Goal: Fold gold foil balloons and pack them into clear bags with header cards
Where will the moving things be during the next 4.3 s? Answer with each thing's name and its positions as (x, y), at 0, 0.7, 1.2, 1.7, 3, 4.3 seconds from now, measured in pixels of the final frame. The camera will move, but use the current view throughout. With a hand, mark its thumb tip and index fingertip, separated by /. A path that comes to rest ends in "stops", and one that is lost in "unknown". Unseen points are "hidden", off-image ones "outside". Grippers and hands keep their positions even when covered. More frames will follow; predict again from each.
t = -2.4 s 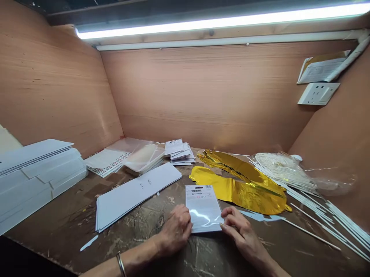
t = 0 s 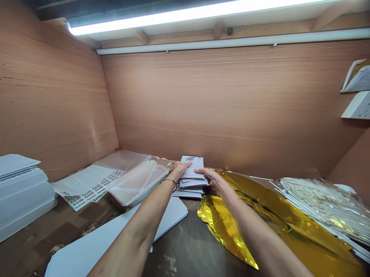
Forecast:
bagged balloon packet with white card: (193, 166) (188, 167) (179, 168) stops
gold foil balloon: (234, 231) (234, 231) (248, 238) (245, 231) (279, 236) (248, 270)
right hand: (194, 170)/(194, 170) (229, 178)/(229, 170) (324, 246)/(323, 250) (330, 237)/(327, 236) (321, 203)/(321, 205) outside

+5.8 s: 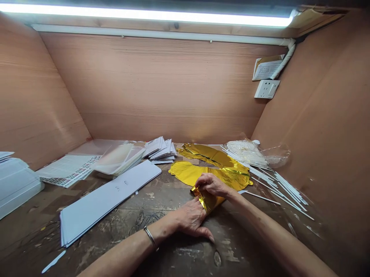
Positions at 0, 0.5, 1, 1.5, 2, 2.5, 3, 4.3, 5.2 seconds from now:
gold foil balloon: (209, 199) (203, 198) (204, 192) (202, 194) (202, 193) (200, 196) (200, 200) (192, 210) (194, 184)
white folding header card: (111, 200) (111, 200) (111, 200) (111, 200) (111, 200) (111, 200) (111, 200) (111, 200) (138, 198)
left hand: (215, 243)/(217, 209) (209, 216)/(205, 212) (203, 212)/(208, 208) (206, 218)/(204, 202) (196, 195)/(196, 193) (193, 199)/(189, 196) (191, 204)/(192, 210) (175, 196)/(173, 202) (138, 213)/(145, 206)
right hand: (199, 187)/(196, 189) (192, 189)/(192, 184) (214, 192)/(206, 189) (213, 204)/(207, 205) (213, 195)/(211, 194) (213, 200)/(212, 187) (216, 205)/(216, 209) (199, 205)/(202, 210) (202, 182)/(202, 186)

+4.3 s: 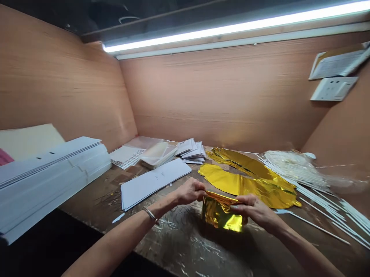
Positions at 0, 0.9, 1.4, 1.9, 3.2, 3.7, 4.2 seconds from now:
gold foil balloon: (223, 212) (226, 187) (218, 206) hidden hidden hidden hidden
white folding header card: (156, 182) (175, 187) (196, 196) (214, 201) (200, 194) (205, 186) (209, 179)
clear plastic bag: hidden hidden hidden hidden hidden (160, 152) (161, 142)
left hand: (206, 194)/(204, 199) (174, 200)/(179, 196) (173, 179)/(167, 171) (215, 221)/(211, 196) (174, 159)/(175, 158) (154, 145)/(156, 144) (168, 144)/(169, 146)
right hand: (230, 208)/(232, 214) (236, 186)/(235, 191) (226, 204)/(229, 207) unknown

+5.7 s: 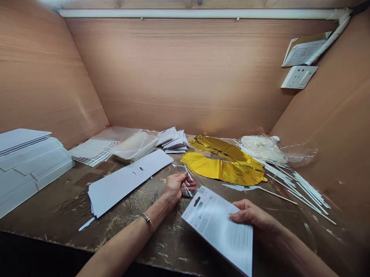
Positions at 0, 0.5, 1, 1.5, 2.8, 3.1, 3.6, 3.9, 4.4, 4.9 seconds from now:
white folding header card: (221, 229) (210, 209) (205, 198) (206, 181) (205, 181) (205, 180) (209, 185) (207, 184) (206, 180) (208, 182)
clear plastic bag: (186, 180) (185, 178) (189, 169) (215, 149) (205, 180) (205, 180) (210, 190) (208, 189) (206, 182) (208, 185)
white plastic straw: (277, 195) (277, 195) (277, 195) (277, 195) (277, 195) (277, 195) (278, 193) (270, 199) (237, 198) hidden
left hand: (189, 173)/(189, 178) (182, 175)/(185, 180) (190, 178)/(192, 178) (203, 177)/(204, 168) (196, 183)/(200, 179) (196, 183)/(199, 180) (210, 202)/(205, 180) (211, 202)/(207, 191) (207, 195)/(206, 197) (215, 199)/(215, 201)
right hand: (232, 216)/(225, 216) (223, 202)/(217, 201) (217, 194)/(214, 195) (222, 177)/(222, 167) unknown

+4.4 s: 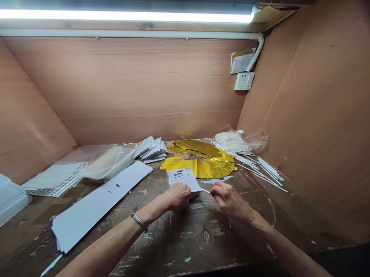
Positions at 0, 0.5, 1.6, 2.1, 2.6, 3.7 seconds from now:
white folding header card: (184, 182) (185, 184) (183, 193) stops
clear plastic bag: (184, 184) (186, 186) (185, 199) (184, 198) (185, 199) (182, 195)
clear adhesive backing strip: hidden hidden (203, 210) (216, 224) (233, 241) hidden
left hand: (186, 196)/(186, 198) (194, 198)/(194, 200) (194, 194)/(190, 180) (194, 195)/(190, 180) (192, 194)/(193, 183) (182, 197)/(188, 188)
right hand: (216, 193)/(211, 199) (200, 184)/(198, 180) (207, 217)/(208, 222) (245, 227)/(242, 230) (253, 245)/(235, 235) (201, 199)/(201, 203)

